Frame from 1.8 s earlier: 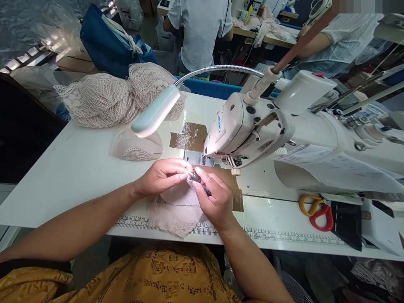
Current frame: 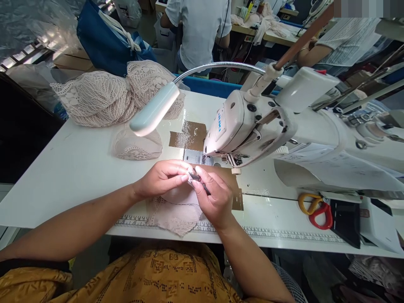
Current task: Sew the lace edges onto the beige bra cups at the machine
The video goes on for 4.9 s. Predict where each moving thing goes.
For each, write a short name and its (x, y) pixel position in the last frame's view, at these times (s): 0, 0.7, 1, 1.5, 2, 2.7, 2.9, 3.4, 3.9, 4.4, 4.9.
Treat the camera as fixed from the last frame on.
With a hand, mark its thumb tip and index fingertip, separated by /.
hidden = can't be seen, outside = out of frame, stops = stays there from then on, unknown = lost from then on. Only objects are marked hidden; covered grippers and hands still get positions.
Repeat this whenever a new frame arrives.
black metal thread snips: (201, 181) (198, 181) (199, 182) (198, 181) (203, 184) (202, 185) (203, 185) (208, 183) (199, 181) (199, 181) (194, 176)
right hand: (197, 181)/(196, 167) (196, 182)/(193, 168) (197, 181)/(195, 168) (196, 181)/(194, 168) (196, 183)/(196, 168) (193, 181)/(195, 184) (195, 180)/(195, 182) (196, 179)/(200, 179) (195, 181)/(194, 167) (195, 181)/(195, 167) (196, 181)/(191, 167)

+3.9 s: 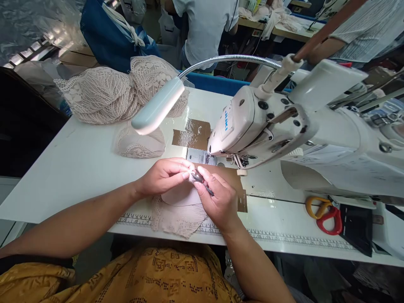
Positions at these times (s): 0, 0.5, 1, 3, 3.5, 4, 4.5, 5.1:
beige bra cup with lace: (180, 205) (180, 205) (180, 205) (196, 211) (190, 218) (189, 220) (198, 211) (200, 226)
beige bra cup with lace: (140, 142) (140, 142) (140, 142) (132, 166) (147, 158) (143, 159) (142, 161) (167, 150)
black metal thread snips: (203, 182) (202, 181) (197, 177) (225, 206) (206, 180) (191, 174) (224, 182) (258, 189)
left hand: (190, 174)/(195, 183) (192, 175)/(194, 185) (192, 174)/(196, 184) (156, 198)/(163, 200) (167, 168)/(165, 173) (167, 163)/(167, 169) (152, 166)/(154, 172) (193, 175)/(197, 159)
right hand: (198, 181)/(197, 167) (198, 181)/(198, 167) (199, 181)/(195, 167) (217, 212)/(212, 209) (190, 188)/(187, 174) (178, 177)/(172, 171) (215, 185)/(212, 174) (197, 192)/(200, 197)

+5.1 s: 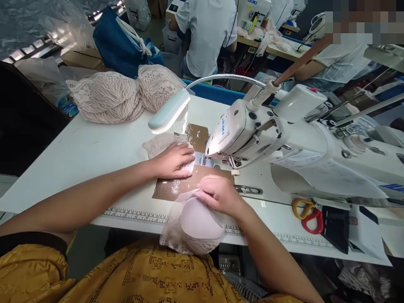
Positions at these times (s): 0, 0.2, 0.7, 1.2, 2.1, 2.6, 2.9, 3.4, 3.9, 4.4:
beige bra cup with lace: (196, 222) (196, 215) stops
beige bra cup with lace: (169, 151) (173, 148) (178, 147) (175, 151) (178, 149) (178, 148) (179, 146) (178, 147) (178, 144) (176, 141)
left hand: (191, 175)/(195, 161) (195, 174)/(200, 157) (200, 167)/(203, 159) (200, 171)/(199, 161) (194, 165)/(201, 160) (194, 164)/(200, 159) (197, 169)/(203, 167) (199, 176)/(203, 172) (196, 168)/(203, 161) (194, 158)/(199, 152)
right hand: (195, 190)/(197, 195) (198, 183)/(198, 184) (206, 178)/(198, 170) (209, 177)/(200, 169) (208, 179)/(198, 171) (209, 178)/(199, 171) (214, 175)/(206, 173) (209, 177)/(201, 168) (207, 177)/(203, 172) (208, 181)/(208, 186)

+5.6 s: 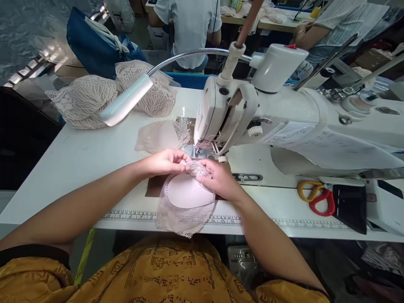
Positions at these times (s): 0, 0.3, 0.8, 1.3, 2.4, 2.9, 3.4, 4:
beige bra cup with lace: (186, 199) (187, 195) (185, 194) (182, 191) (176, 183) stops
left hand: (191, 171)/(188, 167) (187, 163)/(183, 161) (189, 165)/(193, 164) (188, 172)/(194, 156) (194, 165)/(191, 164) (192, 160)/(190, 165) stops
right hand: (198, 178)/(192, 166) (201, 172)/(200, 167) (201, 171)/(194, 166) (198, 170)/(196, 161) (201, 166)/(198, 171) (198, 164)/(201, 170) (198, 163)/(199, 164) (198, 162)/(196, 164)

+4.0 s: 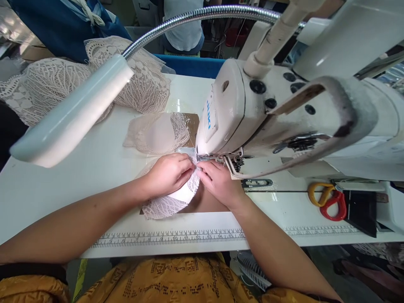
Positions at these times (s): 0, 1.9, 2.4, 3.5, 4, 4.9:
beige bra cup with lace: (175, 195) (176, 193) (171, 202) (173, 213) stops
left hand: (194, 171)/(191, 173) (193, 168)/(194, 169) (182, 169)/(179, 171) (192, 174)/(186, 176) (191, 168)/(187, 176) (194, 170)/(191, 174)
right hand: (200, 169)/(197, 170) (201, 172)/(198, 175) (200, 175)/(193, 176) (196, 179)/(197, 182) (193, 179)/(193, 180) (192, 178)/(194, 182)

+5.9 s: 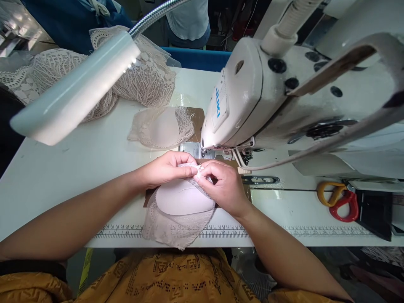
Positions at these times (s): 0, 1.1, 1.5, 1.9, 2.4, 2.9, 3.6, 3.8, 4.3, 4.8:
beige bra cup with lace: (180, 207) (185, 205) (185, 205) (188, 205) (187, 205) (188, 208) (189, 208) (192, 205) (192, 204) (188, 202)
left hand: (203, 173)/(196, 174) (200, 167)/(192, 165) (197, 162)/(192, 162) (201, 169)/(201, 160) (201, 174)/(197, 163) (204, 171)/(200, 174) (203, 168)/(197, 172) (203, 164)/(193, 170) (199, 163)/(193, 169) (192, 156)/(194, 154)
right hand: (198, 173)/(201, 184) (198, 172)/(198, 167) (199, 170)/(197, 167) (202, 168)/(202, 174) (202, 170)/(206, 178) (202, 170)/(204, 177) (207, 172)/(204, 174) (216, 170)/(210, 171) (213, 172)/(200, 167) (216, 173)/(202, 164)

